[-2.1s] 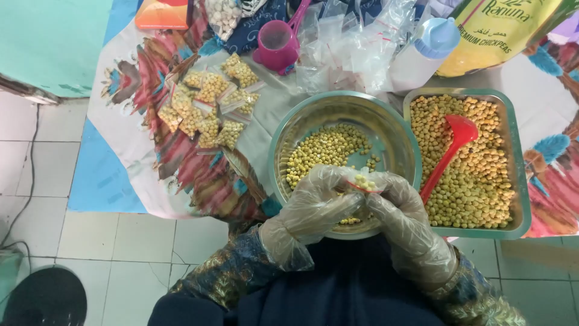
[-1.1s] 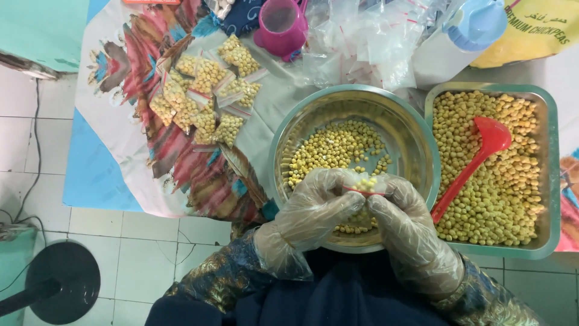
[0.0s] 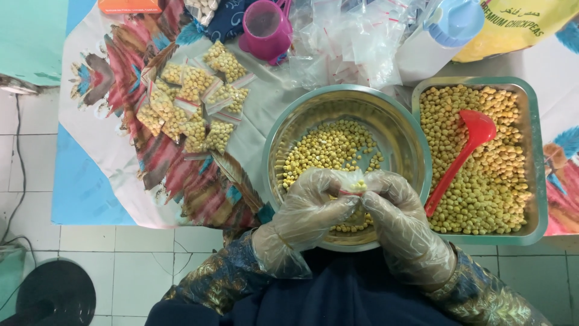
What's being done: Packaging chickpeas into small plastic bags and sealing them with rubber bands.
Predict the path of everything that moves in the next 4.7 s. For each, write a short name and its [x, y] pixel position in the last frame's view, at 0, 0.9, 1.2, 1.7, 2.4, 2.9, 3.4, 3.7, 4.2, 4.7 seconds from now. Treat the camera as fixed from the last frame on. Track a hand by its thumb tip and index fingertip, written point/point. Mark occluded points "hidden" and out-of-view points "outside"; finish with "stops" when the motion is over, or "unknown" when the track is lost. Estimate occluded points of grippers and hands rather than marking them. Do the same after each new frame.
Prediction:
small zip bag filled with chickpeas: [354, 189] [354, 193] [349, 195] [352, 193] [356, 197] [358, 200] [356, 205] [356, 207] [358, 196] [345, 193]
left hand: [368, 197]/[364, 192] [348, 204]/[357, 193] [359, 206]/[359, 192] [360, 189]/[365, 187] [352, 192]/[345, 189] [373, 208]/[374, 197] [367, 208]/[364, 201] [370, 206]/[365, 200] [369, 195]/[361, 196] [347, 191]/[341, 191]
right hand: [358, 194]/[360, 182] [352, 197]/[359, 189] [350, 199]/[357, 193] [360, 195]/[364, 188] [365, 200]/[369, 194] [369, 207]/[375, 200] [357, 209]/[360, 195] [363, 210]/[364, 199] [337, 208]/[346, 174] [332, 207]/[328, 174]

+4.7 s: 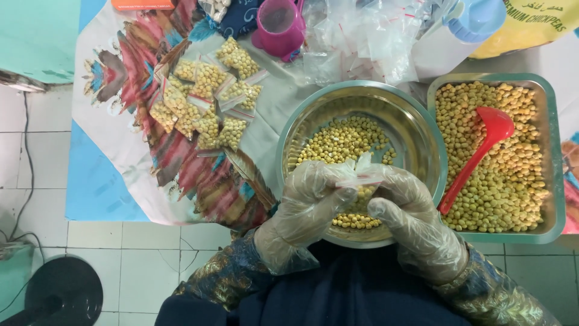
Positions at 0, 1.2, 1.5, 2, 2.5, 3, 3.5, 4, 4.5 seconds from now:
small zip bag filled with chickpeas: [360, 188] [361, 192] [366, 189] [372, 200] [374, 203] [366, 205] [374, 201] [371, 207] [364, 211]
left hand: [362, 187]/[356, 186] [362, 196]/[353, 198] [349, 184]/[350, 189] [364, 196]/[363, 193] [366, 195]/[365, 197] [374, 197]/[375, 197] [367, 196]/[370, 196] [383, 199]/[388, 196] [368, 209]/[370, 204]
right hand: [348, 203]/[344, 169] [369, 197]/[372, 183] [380, 190]/[385, 183] [386, 196]/[391, 190] [385, 197]/[391, 190] [363, 195]/[368, 185] [378, 193]/[385, 186] [364, 200]/[370, 190] [363, 209]/[367, 198]

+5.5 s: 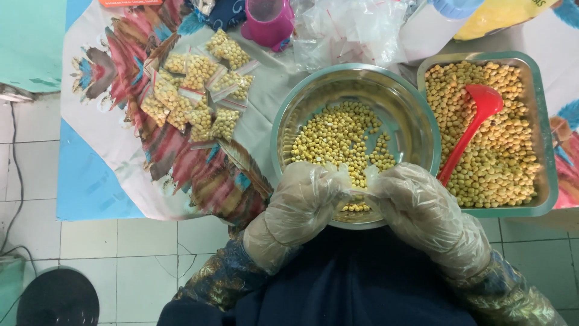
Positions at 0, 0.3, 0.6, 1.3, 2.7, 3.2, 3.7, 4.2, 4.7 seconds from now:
small zip bag filled with chickpeas: [357, 195] [359, 194] [357, 199] [367, 192] [366, 172] [362, 173] [353, 190] stops
left hand: [350, 182]/[339, 197] [356, 191]/[352, 182] [358, 199]/[359, 189] [358, 187]/[357, 184] [371, 159]/[365, 166] [355, 167]/[358, 164] [350, 179]/[361, 157] [347, 179]/[337, 186] [352, 181]/[352, 184]
right hand: [364, 191]/[368, 189] [362, 197]/[364, 191] [353, 195]/[354, 188] [374, 193]/[378, 187] [374, 172]/[392, 184] [367, 169]/[373, 169] [355, 187]/[350, 168] [365, 181]/[370, 168] [365, 178]/[356, 170]

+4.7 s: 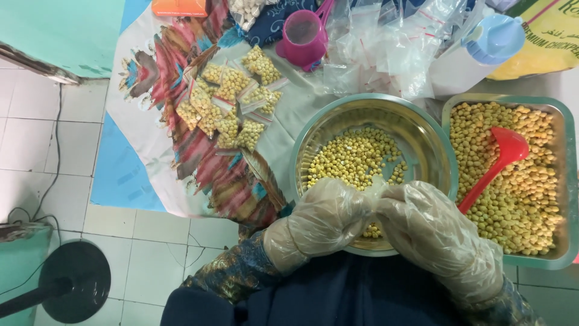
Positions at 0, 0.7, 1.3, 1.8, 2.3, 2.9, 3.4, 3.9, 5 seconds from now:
small zip bag filled with chickpeas: [372, 218] [379, 214] [396, 216] [395, 228] [390, 228] [384, 221] [377, 211] [379, 216] [287, 218]
left hand: [370, 210]/[370, 213] [363, 206]/[368, 194] [385, 211]/[393, 202] [389, 218]/[396, 209] [381, 222]/[382, 215] [381, 210]/[378, 217] [376, 200]/[368, 205] [374, 204]/[371, 203] [294, 207]/[295, 202]
right hand: [384, 210]/[377, 202] [385, 213]/[387, 202] [412, 207]/[411, 208] [395, 220]/[401, 211] [404, 221]/[406, 216] [387, 204]/[385, 201] [384, 208]/[384, 193] [387, 208]/[385, 201] [278, 199]/[279, 189]

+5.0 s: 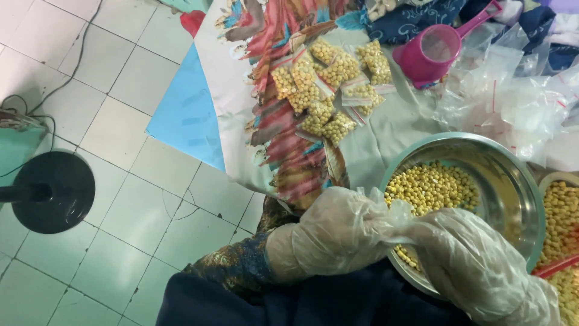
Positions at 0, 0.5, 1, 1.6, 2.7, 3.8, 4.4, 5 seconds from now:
small zip bag filled with chickpeas: [398, 241] [346, 159] [339, 147] stops
clear zip bag with red strip: hidden hidden hidden hidden hidden [558, 173] [474, 252] [477, 259]
left hand: [399, 230]/[402, 225] [336, 169]/[332, 148] [369, 192]/[371, 171] [445, 260]/[451, 242] [504, 219]/[512, 187] [505, 210]/[500, 189] [491, 268]/[517, 231] [493, 288]/[523, 252]
right hand: [419, 225]/[418, 214] [369, 160]/[367, 147] [378, 181]/[373, 165] [450, 264]/[455, 246] [551, 220]/[549, 207] [576, 194]/outside [478, 279]/[493, 276] [467, 274]/[488, 279]

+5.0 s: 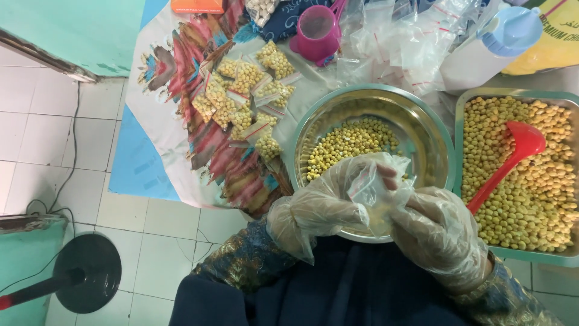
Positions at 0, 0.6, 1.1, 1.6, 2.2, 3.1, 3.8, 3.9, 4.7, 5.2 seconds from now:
clear zip bag with red strip: [373, 195] [369, 191] [374, 200] [369, 199] [352, 177] [348, 170] [365, 169] [367, 171] [376, 177] [371, 184]
left hand: [361, 212]/[390, 173] [387, 195]/[380, 159] [392, 214]/[393, 168] [385, 211]/[392, 177] [362, 197]/[363, 158] [364, 186]/[358, 145] [378, 186]/[372, 147] [381, 188]/[375, 147] [387, 194]/[387, 156] [384, 197]/[380, 155]
right hand: [393, 213]/[396, 209] [407, 196]/[398, 189] [391, 200]/[383, 196] [385, 201]/[375, 198] [397, 211]/[396, 196] [355, 223]/[352, 181] [381, 233]/[385, 221] [374, 219]/[376, 211] [431, 194]/[408, 177] [392, 186]/[381, 160]

